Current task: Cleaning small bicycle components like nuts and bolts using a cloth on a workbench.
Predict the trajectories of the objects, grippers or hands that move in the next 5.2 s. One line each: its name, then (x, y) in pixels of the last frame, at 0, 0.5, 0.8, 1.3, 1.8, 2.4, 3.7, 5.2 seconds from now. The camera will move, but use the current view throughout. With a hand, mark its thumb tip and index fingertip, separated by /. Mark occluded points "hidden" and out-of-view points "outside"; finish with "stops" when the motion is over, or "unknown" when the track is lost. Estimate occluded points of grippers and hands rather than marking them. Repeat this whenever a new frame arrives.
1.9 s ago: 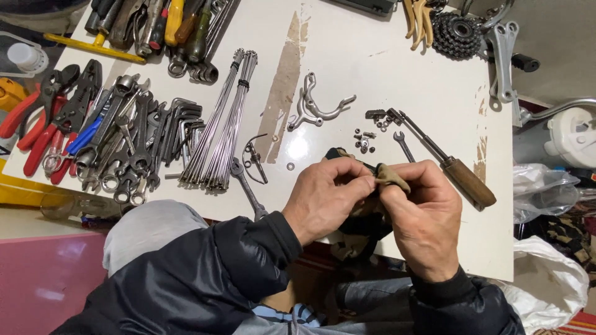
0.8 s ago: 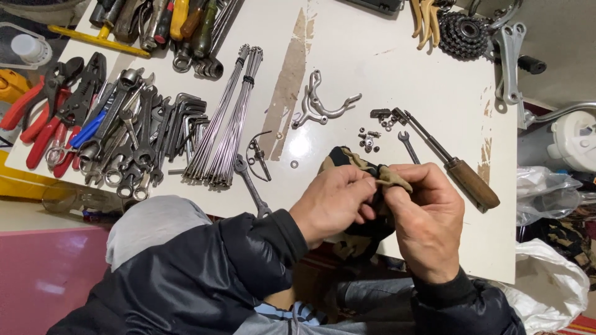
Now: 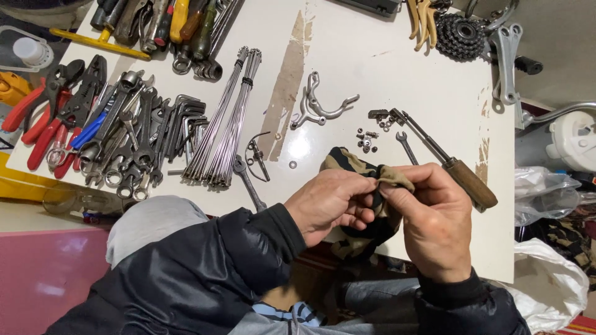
left hand: (376, 183)/(371, 199) (374, 181)/(372, 194) (376, 176)/(376, 188) (374, 177)/(372, 190) (375, 177)/(376, 186) (377, 180)/(372, 190) (369, 189)/(365, 197) (370, 186)/(369, 193)
right hand: (386, 186)/(392, 180) (384, 190)/(383, 183) (405, 180)/(407, 169) (396, 181)/(399, 170) (403, 175)/(409, 170) (390, 181)/(395, 181) (383, 187)/(381, 177) (393, 183)/(395, 174)

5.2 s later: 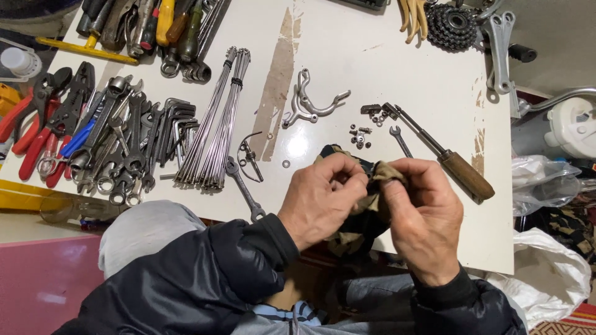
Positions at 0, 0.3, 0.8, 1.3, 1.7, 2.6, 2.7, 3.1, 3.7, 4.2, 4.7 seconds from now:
left hand: (362, 182)/(362, 189) (363, 181)/(365, 188) (361, 187)/(361, 196) (360, 185)/(361, 190) (363, 184)/(364, 192) (367, 186)/(367, 193) (365, 186)/(367, 193) (365, 183)/(368, 190) (369, 190)/(369, 198) (370, 186)/(373, 195) (367, 176)/(368, 183)
right hand: (385, 178)/(387, 169) (379, 183)/(375, 174) (378, 187)/(375, 173) (382, 182)/(382, 165) (381, 186)/(375, 168) (387, 183)/(383, 165) (380, 186)/(376, 170) (381, 187)/(376, 174) (385, 183)/(385, 173) (384, 186)/(384, 175) (381, 186)/(377, 182)

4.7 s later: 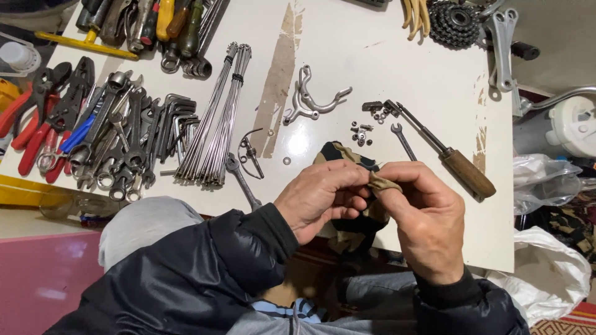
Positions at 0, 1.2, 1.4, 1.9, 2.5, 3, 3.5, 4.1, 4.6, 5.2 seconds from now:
left hand: (367, 174)/(367, 181) (366, 186)/(366, 193) (366, 188)/(372, 190) (362, 182)/(364, 185) (360, 186)/(363, 175) (360, 178)/(365, 172) (364, 186)/(368, 183) (360, 183)/(368, 176) (363, 190)/(367, 182) (365, 191)/(372, 185)

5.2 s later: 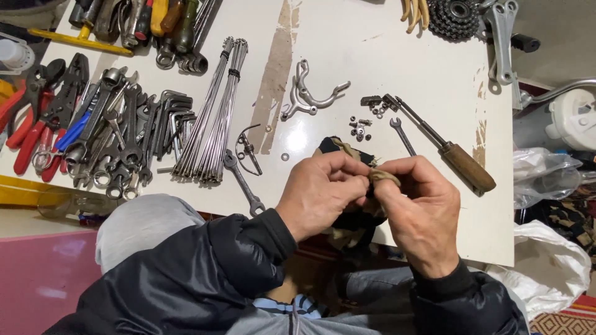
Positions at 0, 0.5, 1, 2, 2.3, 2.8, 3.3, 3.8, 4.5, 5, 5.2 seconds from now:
black and tan striped cloth: (363, 205) (366, 201) (371, 198) (370, 195) (370, 196) (369, 195) (392, 190) (413, 200) (397, 203) (388, 202) (383, 202)
small metal washer: hidden hidden hidden (369, 171) (345, 163) (311, 150) (283, 141) (278, 146) (273, 151) hidden hidden
left hand: (364, 185)/(371, 179) (366, 172)/(373, 165) (367, 170)/(370, 172) (366, 170)/(373, 176) (370, 175)/(371, 187) (366, 179)/(371, 186) (279, 135)/(278, 144) (264, 138)/(263, 143) (264, 139)/(265, 146) (279, 158)/(280, 155) (277, 151)/(276, 149)
right hand: (382, 179)/(376, 174) (379, 174)/(381, 164) (387, 168)/(390, 161) (386, 164)/(388, 159) (381, 168)/(382, 165) (378, 171)/(380, 165) (452, 170)/(461, 156) (492, 181)/(500, 164) (453, 187)/(456, 169) (432, 184)/(431, 173) (427, 188)/(428, 173)

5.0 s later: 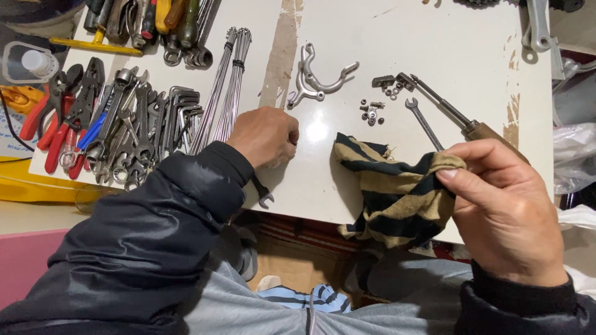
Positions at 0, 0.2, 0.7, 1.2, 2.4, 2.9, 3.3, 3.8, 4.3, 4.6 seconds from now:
black and tan striped cloth: (397, 192) (392, 192) (387, 193) (385, 191) (372, 200) (372, 200) (379, 196) (381, 194) (371, 196) (372, 195)
small metal washer: hidden hidden hidden (328, 149) hidden hidden hidden (377, 156) hidden hidden
left hand: (288, 150)/(289, 146) (286, 143)/(285, 141) (285, 142)/(284, 142) (328, 155)/(323, 151) (373, 174)/(367, 153) (372, 177)/(366, 156) (366, 173)/(364, 151) (364, 160)/(361, 140) (369, 163)/(367, 144) (373, 158)/(379, 143)
right hand: (446, 171)/(444, 158) (441, 175)/(441, 159) (430, 178)/(431, 161) (421, 175)/(426, 158) (387, 162)/(386, 154) (383, 164)/(382, 157) (400, 154)/(405, 143) (402, 155)/(410, 147) (385, 168)/(389, 161) (385, 162)/(392, 156)

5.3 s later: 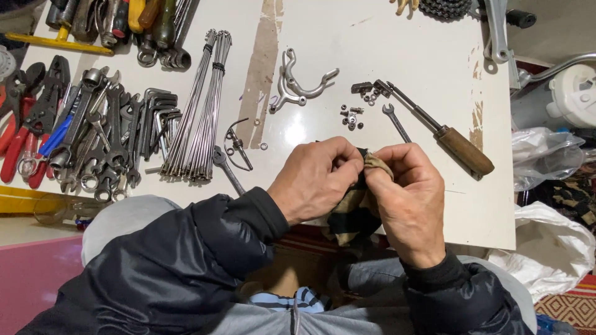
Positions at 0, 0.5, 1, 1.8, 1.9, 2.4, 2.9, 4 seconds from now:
black and tan striped cloth: (355, 199) (353, 199) (354, 198) (359, 194) (357, 193) (355, 192) (355, 194) (365, 192)
right hand: (371, 170)/(374, 159) (368, 170)/(371, 161) (365, 163)/(373, 152) (384, 151)/(390, 143) (374, 155)/(380, 146) (368, 160)/(374, 148) (371, 160)/(376, 151) (384, 149)/(396, 139)

